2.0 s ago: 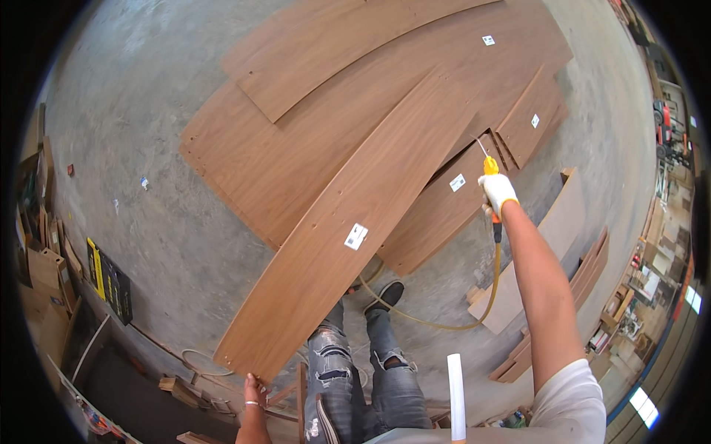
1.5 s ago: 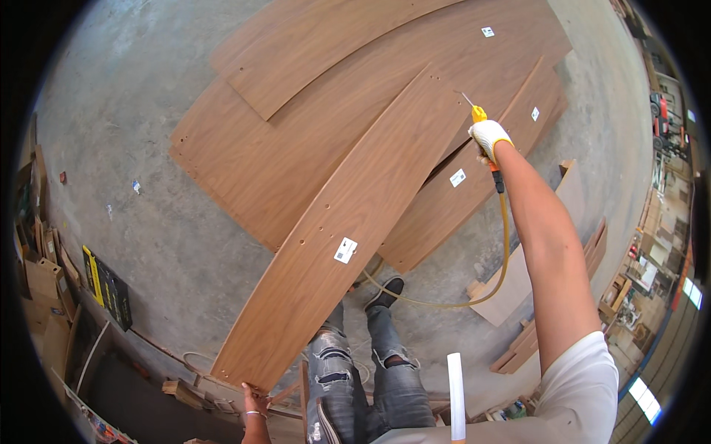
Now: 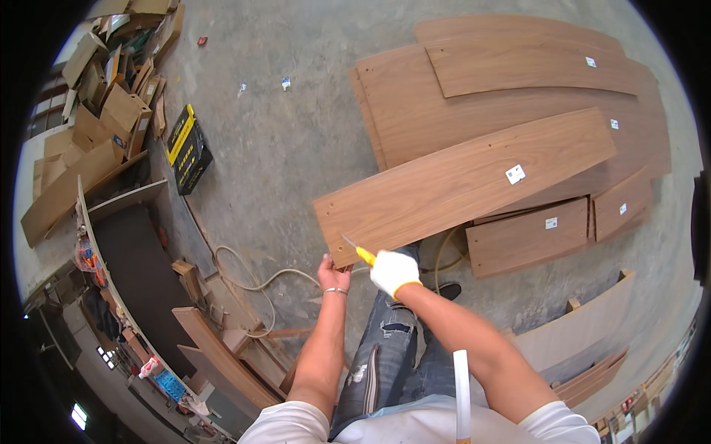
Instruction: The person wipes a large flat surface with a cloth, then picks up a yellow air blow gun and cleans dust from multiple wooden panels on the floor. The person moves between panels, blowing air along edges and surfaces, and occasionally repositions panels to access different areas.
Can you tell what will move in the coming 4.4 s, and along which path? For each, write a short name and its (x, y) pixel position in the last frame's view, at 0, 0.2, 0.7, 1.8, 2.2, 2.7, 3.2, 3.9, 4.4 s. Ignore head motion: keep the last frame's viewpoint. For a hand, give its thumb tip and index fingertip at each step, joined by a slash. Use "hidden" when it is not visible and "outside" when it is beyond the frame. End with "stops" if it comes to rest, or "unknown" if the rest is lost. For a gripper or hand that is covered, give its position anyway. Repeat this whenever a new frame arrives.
yellow air blow gun with hose: (366, 256) (390, 296) (541, 297) (494, 306) (434, 345) (343, 425) (339, 423) (414, 391) (466, 394)
long wooden panel: (478, 180) (476, 181) (487, 191) (420, 367) (359, 412) (315, 434) (318, 424) (314, 423) (305, 402)
left hand: (319, 255)/(332, 250) (332, 248)/(337, 247) (351, 269)/(349, 268) (353, 429)/(349, 427) outside outside/(350, 439) outside (323, 436)/(319, 435) (324, 408)/(297, 407)
right hand: (377, 265)/(382, 267) (401, 303)/(406, 303) (533, 305)/(532, 308) (473, 309)/(473, 311) (427, 349)/(427, 353) (344, 422)/(344, 421) (346, 428)/(342, 422) (409, 394)/(402, 383) (458, 399)/(459, 389)

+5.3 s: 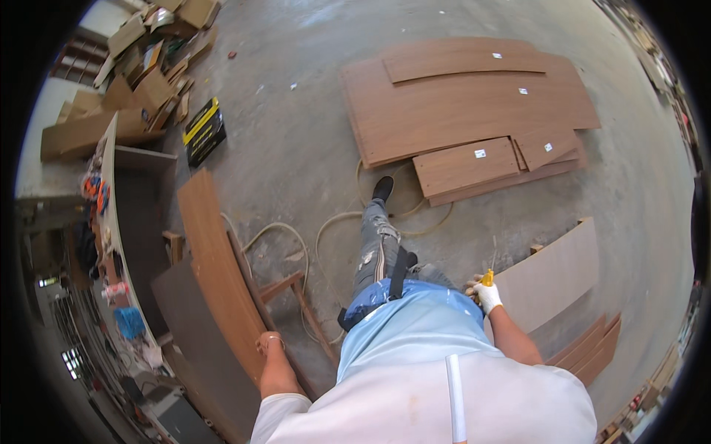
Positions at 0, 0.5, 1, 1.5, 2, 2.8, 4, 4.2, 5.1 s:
yellow air blow gun with hose: (488, 279) (433, 238) (420, 230) (388, 199) (400, 204) (398, 229) (403, 220) (406, 213) (403, 204)
long wooden panel: (467, 60) (467, 60) (467, 60) (434, 66) (423, 80) (387, 89) (402, 92) (412, 88) (438, 92)
left hand: (266, 339)/(257, 350) (353, 185)/(344, 193) (379, 107)/(381, 96) (402, 96)/(399, 79) (392, 152)/(392, 137) (353, 174)/(341, 154) (315, 143)/(311, 130) (317, 136)/(317, 122) (343, 158)/(345, 152)
right hand: (474, 290)/(475, 278) (426, 244)/(427, 241) (412, 229)/(414, 230) (384, 196)/(389, 201) (395, 203)/(401, 206) (393, 228)/(399, 231) (399, 219)/(403, 224) (402, 212)/(407, 217) (399, 203)/(404, 208)

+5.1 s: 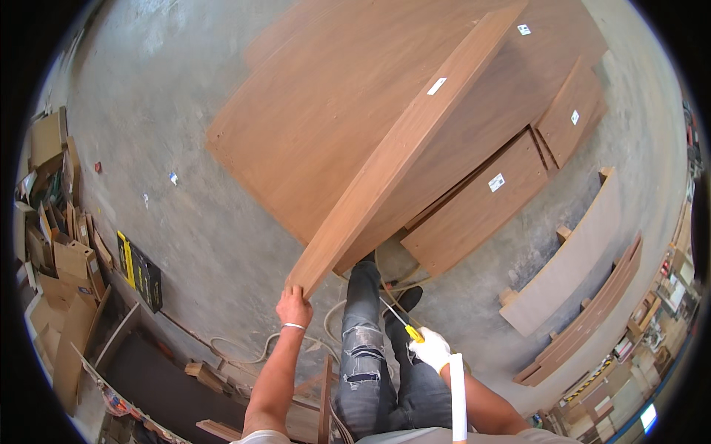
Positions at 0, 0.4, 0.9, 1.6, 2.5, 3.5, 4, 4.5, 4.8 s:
yellow air blow gun with hose: (414, 334) (452, 294) (393, 348) (436, 371) (472, 365) (458, 278) (374, 367) outside outside
long wooden panel: (405, 133) (413, 134) (452, 134) (469, 217) (446, 365) (417, 412) (398, 423) outside outside
left hand: (302, 299)/(299, 290) (314, 269)/(310, 263) (318, 328)/(307, 322) (315, 362)/(307, 348) (365, 429)/(359, 418) (424, 438)/(422, 433) outside outside outside
right hand: (409, 343)/(416, 335) (445, 301)/(451, 306) (408, 351)/(412, 348) (444, 388)/(446, 374) (477, 376)/(478, 365) (435, 290)/(440, 299) (371, 361)/(382, 367) outside outside

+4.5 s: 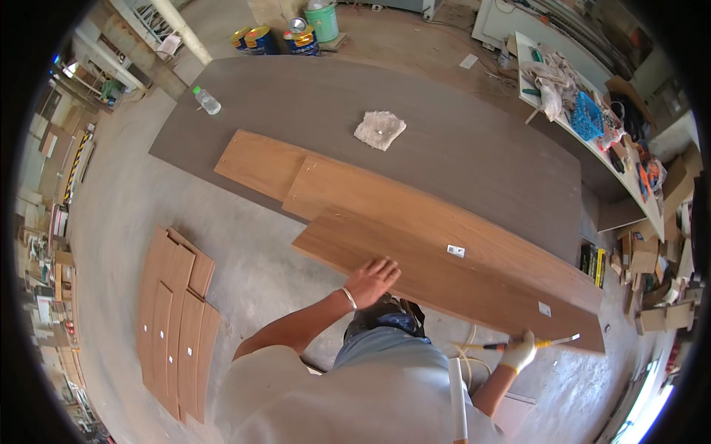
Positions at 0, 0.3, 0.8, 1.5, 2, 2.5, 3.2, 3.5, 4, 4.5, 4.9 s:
yellow air blow gun with hose: (540, 344) (509, 305) (492, 320) (440, 375) (437, 406) (325, 419) outside outside (376, 419) (370, 412) (379, 422)
long wooden panel: (450, 283) (426, 243) (426, 234) (488, 257) (508, 277) (526, 279) (528, 297) stops
short wooden panel: (422, 437) (422, 437) (422, 437) (422, 437) (422, 437) (422, 437) (422, 437) (422, 437) (422, 437) (418, 438) outside
left hand: (386, 284)/(397, 270) (349, 241)/(360, 228) (355, 243)/(362, 223) (443, 271)/(465, 264) (447, 267)/(465, 243) (464, 250)/(465, 233) (483, 254)/(483, 243) (432, 368)/(435, 360) (441, 384)/(444, 378) (441, 404)/(443, 396) (441, 438)/(446, 430)
right hand: (531, 330)/(528, 331) (495, 295)/(495, 292) (479, 313)/(482, 312) (432, 368)/(437, 365) (428, 404)/(423, 401) (330, 413)/(329, 407) outside/(344, 441) outside (373, 423)/(368, 422) (368, 414)/(362, 414) (379, 423)/(372, 423)

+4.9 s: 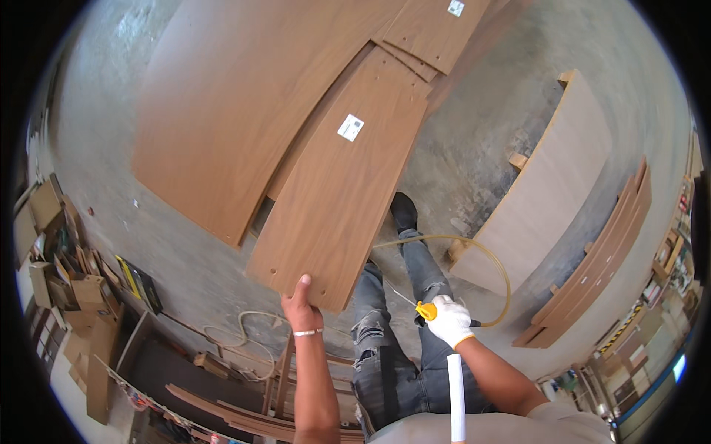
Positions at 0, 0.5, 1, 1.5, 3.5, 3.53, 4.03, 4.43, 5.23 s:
yellow air blow gun with hose: (427, 311) (422, 299) (435, 264) (431, 286) (343, 309) (341, 299) (384, 276) (424, 250) (466, 235)
short wooden panel: (342, 172) (499, 226) (476, 185) (414, 301) (336, 268) (340, 265) (370, 224) (380, 219) (382, 364)
left hand: (307, 278)/(296, 266) (316, 305)/(292, 285) (319, 243)/(261, 242) (296, 296)/(252, 294) (370, 291)/(397, 276) (373, 293)/(402, 276) (399, 282)/(424, 273) (394, 264)/(417, 251) (368, 352)/(401, 355)
right hand: (428, 312)/(438, 306) (425, 301)/(432, 295) (439, 272)/(444, 268) (441, 297)/(441, 290) (346, 327)/(357, 302) (347, 320)/(360, 294) (382, 305)/(411, 271) (402, 283)/(434, 251) (478, 250)/(483, 247)

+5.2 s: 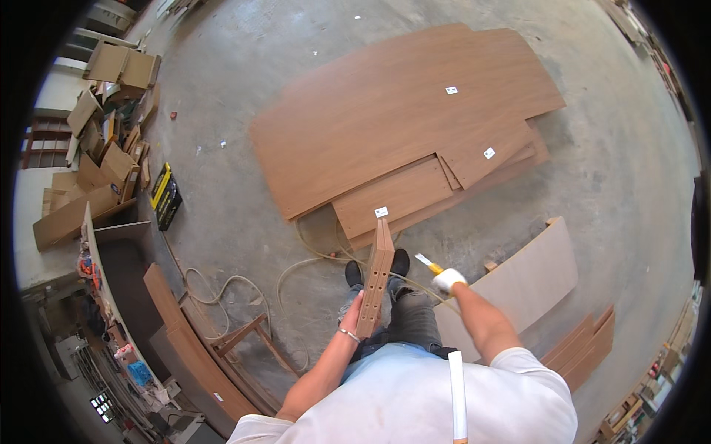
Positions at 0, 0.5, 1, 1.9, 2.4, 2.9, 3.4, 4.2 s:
yellow air blow gun with hose: (437, 270) (440, 265) (420, 293) (417, 303) (416, 268) (356, 301) (347, 357) (276, 369)
short wooden panel: (377, 275) (362, 251) (370, 237) (351, 222) (331, 263) (326, 346) (368, 387) outside
left hand: (360, 288)/(377, 299) (349, 260)/(362, 263) (365, 250)/(375, 246) (342, 237)/(349, 232) (340, 269)/(340, 269) (341, 358)/(343, 355) (376, 392)/(378, 388) outside
right hand: (440, 280)/(444, 282) (443, 280)/(447, 280) (431, 299)/(438, 298) (414, 315)/(422, 312) (430, 291)/(437, 288) (367, 299)/(375, 298) (354, 362)/(355, 349) (284, 370)/(286, 366)

